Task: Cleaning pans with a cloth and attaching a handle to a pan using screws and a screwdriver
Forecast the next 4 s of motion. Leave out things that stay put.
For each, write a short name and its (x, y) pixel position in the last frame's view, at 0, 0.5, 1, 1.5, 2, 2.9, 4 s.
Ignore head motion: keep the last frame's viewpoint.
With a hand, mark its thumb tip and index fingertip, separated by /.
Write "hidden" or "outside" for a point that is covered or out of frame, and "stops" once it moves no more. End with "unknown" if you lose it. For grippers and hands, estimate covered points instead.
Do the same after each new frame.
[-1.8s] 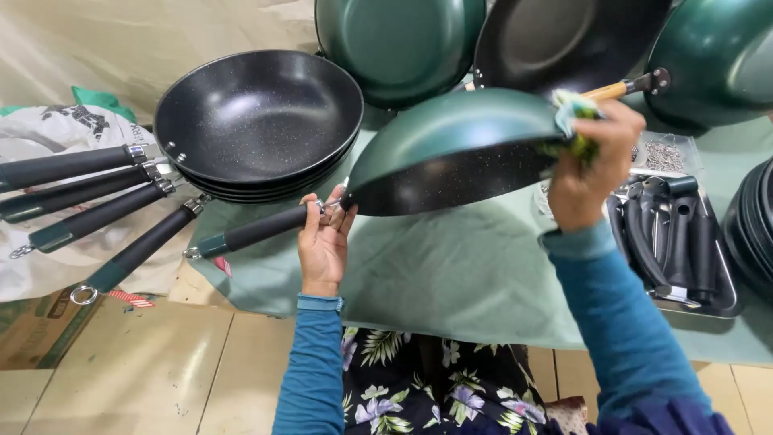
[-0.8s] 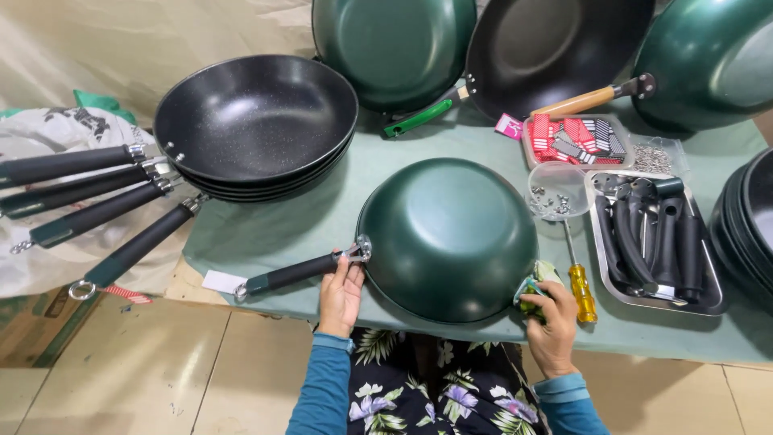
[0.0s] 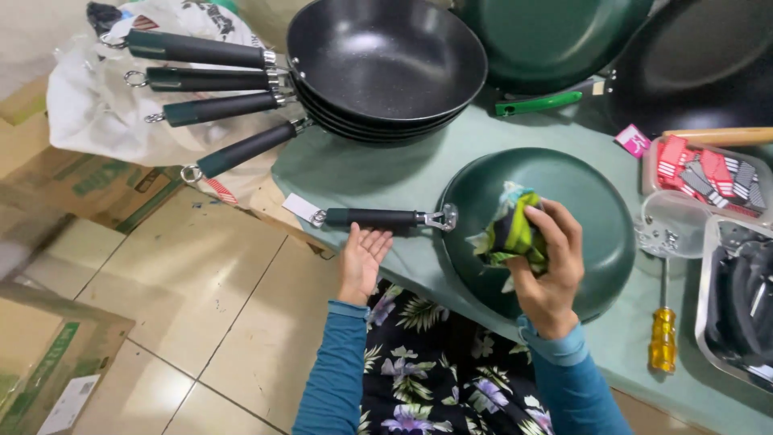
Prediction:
green patterned cloth: (513, 232) (355, 214) (387, 215) (362, 218) (352, 218) (420, 209) (414, 208)
left hand: (352, 225)/(372, 227) (327, 229)/(368, 226) (327, 234)/(375, 225) (326, 233)/(371, 230) (322, 227)/(367, 233) (424, 209)/(411, 186) (432, 206)/(408, 201)
right hand: (515, 241)/(533, 208) (363, 220)/(349, 201) (403, 224)/(380, 207) (376, 229)/(353, 212) (362, 223)/(347, 207) (431, 225)/(428, 185) (593, 217)/(600, 199)

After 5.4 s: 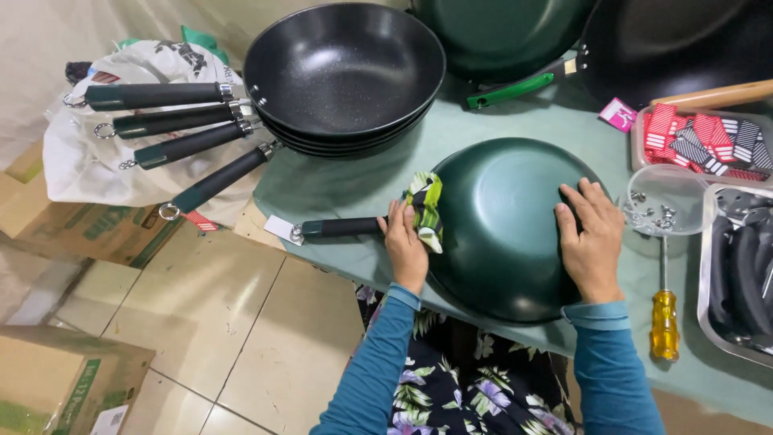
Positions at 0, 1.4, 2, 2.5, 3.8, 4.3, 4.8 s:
green patterned cloth: (424, 210) (471, 151) (526, 166) (517, 161) (569, 172) (593, 219) (536, 198)
left hand: (410, 210)/(410, 200) (480, 145)/(460, 140) (535, 182)/(523, 138) (518, 188)/(484, 123) (514, 172)/(500, 157) (510, 171)/(501, 155) (507, 156)/(499, 144)
right hand: (560, 204)/(564, 187) (559, 212)/(562, 194) (573, 193)/(572, 173) (489, 135)/(480, 127) (569, 165)/(572, 152) (584, 222)/(604, 199) (497, 216)/(502, 186)

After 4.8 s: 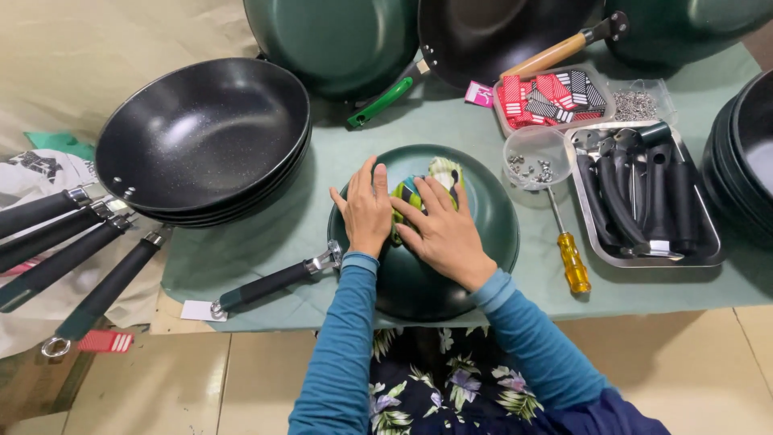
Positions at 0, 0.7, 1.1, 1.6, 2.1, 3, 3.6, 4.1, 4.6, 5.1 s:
green patterned cloth: (423, 197) (406, 229) (381, 219) (427, 275) (417, 277) (502, 243) (488, 223) (441, 148) (422, 145) (397, 206)
left hand: (382, 169)/(376, 158) (398, 154)/(378, 181) (403, 168)/(377, 177) (403, 180)/(379, 183) (402, 183)/(379, 180) (394, 187)/(377, 171) (397, 186)/(379, 169) (394, 182)/(378, 167) (388, 174)/(374, 160) (386, 161)/(375, 154)
right hand: (396, 225)/(389, 197) (373, 270)/(370, 243) (340, 261)/(346, 240) (401, 312)/(393, 295) (390, 311)/(381, 297) (489, 253)/(499, 227) (472, 231)/(484, 205) (422, 138)/(435, 139) (409, 143)/(418, 138) (393, 218)/(382, 199)

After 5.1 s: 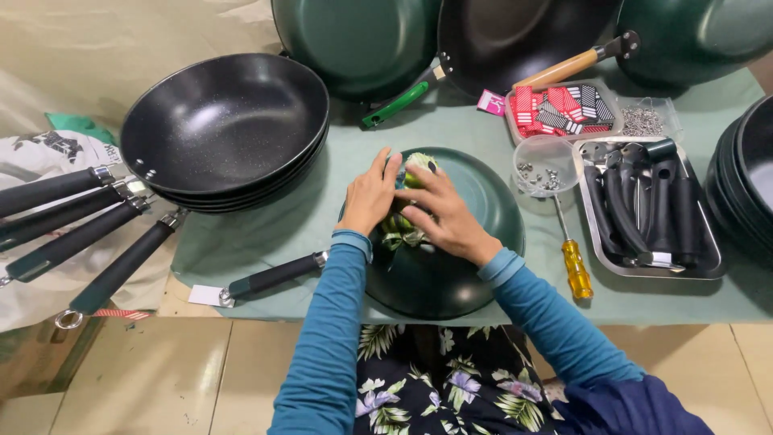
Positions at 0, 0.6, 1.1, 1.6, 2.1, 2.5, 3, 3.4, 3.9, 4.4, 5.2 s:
green patterned cloth: (409, 201) (423, 166) (357, 210) (373, 188) (388, 234) (388, 191) (367, 239) (360, 234) (410, 258) (426, 249) (431, 187)
left hand: (401, 156)/(389, 151) (441, 163)/(424, 147) (356, 203)/(343, 196) (373, 179)/(358, 174) (411, 246)/(391, 218) (407, 196)/(386, 174) (383, 248)/(361, 225) (371, 242)/(351, 220) (439, 275)/(429, 248) (456, 270)/(449, 238) (401, 159)/(398, 139)
right hand: (405, 212)/(395, 193) (492, 165)/(478, 158) (484, 164)/(469, 157) (478, 165)/(464, 161) (475, 166)/(460, 161) (467, 167)/(454, 164) (463, 168)/(449, 166) (463, 169)/(448, 166) (464, 169)/(450, 166) (469, 169)/(456, 166) (413, 197)/(417, 171)

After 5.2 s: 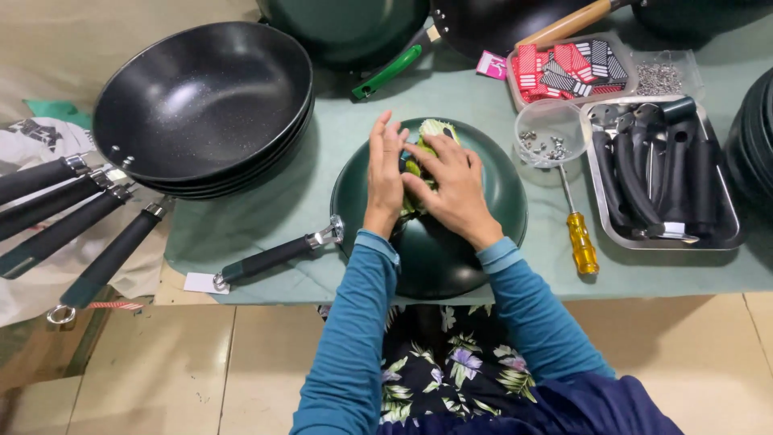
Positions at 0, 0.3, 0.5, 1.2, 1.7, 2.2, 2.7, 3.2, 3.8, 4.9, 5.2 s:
green patterned cloth: (425, 163) (435, 192) (440, 246) (486, 182) (487, 171) (431, 115) (396, 124) (357, 147) (419, 130) (355, 168) (372, 207)
left hand: (391, 134)/(388, 112) (375, 130)/(391, 120) (401, 131)/(412, 124) (415, 137)/(428, 136) (411, 137)/(422, 132) (388, 133)/(393, 120) (353, 144)/(346, 128) (343, 148)/(330, 133) (363, 143)/(357, 126) (355, 154)/(345, 156) (394, 215)/(372, 190)
right hand: (407, 175)/(410, 146) (416, 203)/(429, 205) (425, 261)/(434, 260) (475, 192)/(493, 162) (475, 172)/(493, 149) (424, 106)/(432, 109) (389, 114)/(399, 116) (356, 143)/(362, 140) (420, 132)/(415, 92) (460, 125)/(452, 106) (460, 122)/(451, 108)

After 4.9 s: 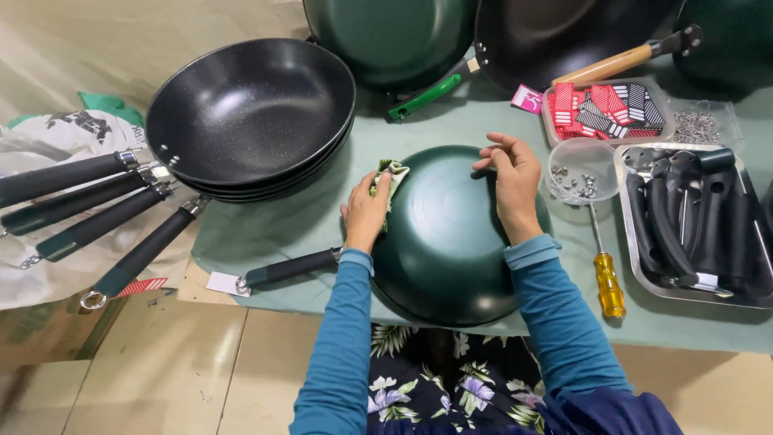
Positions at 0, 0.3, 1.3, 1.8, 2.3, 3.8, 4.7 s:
green patterned cloth: (386, 185) (404, 226) (426, 249) (454, 216) (455, 168) (412, 244) (461, 269)
left hand: (390, 172)/(378, 172) (426, 237)/(405, 210) (454, 270)/(436, 237) (487, 236)/(472, 202) (484, 181)/(467, 154) (435, 255)/(417, 226) (417, 223)/(418, 197)
right hand: (497, 153)/(490, 135) (498, 151)/(490, 137) (494, 155)/(483, 141) (518, 143)/(512, 130) (525, 142)/(517, 130) (492, 151)/(484, 139) (434, 286)/(444, 259)

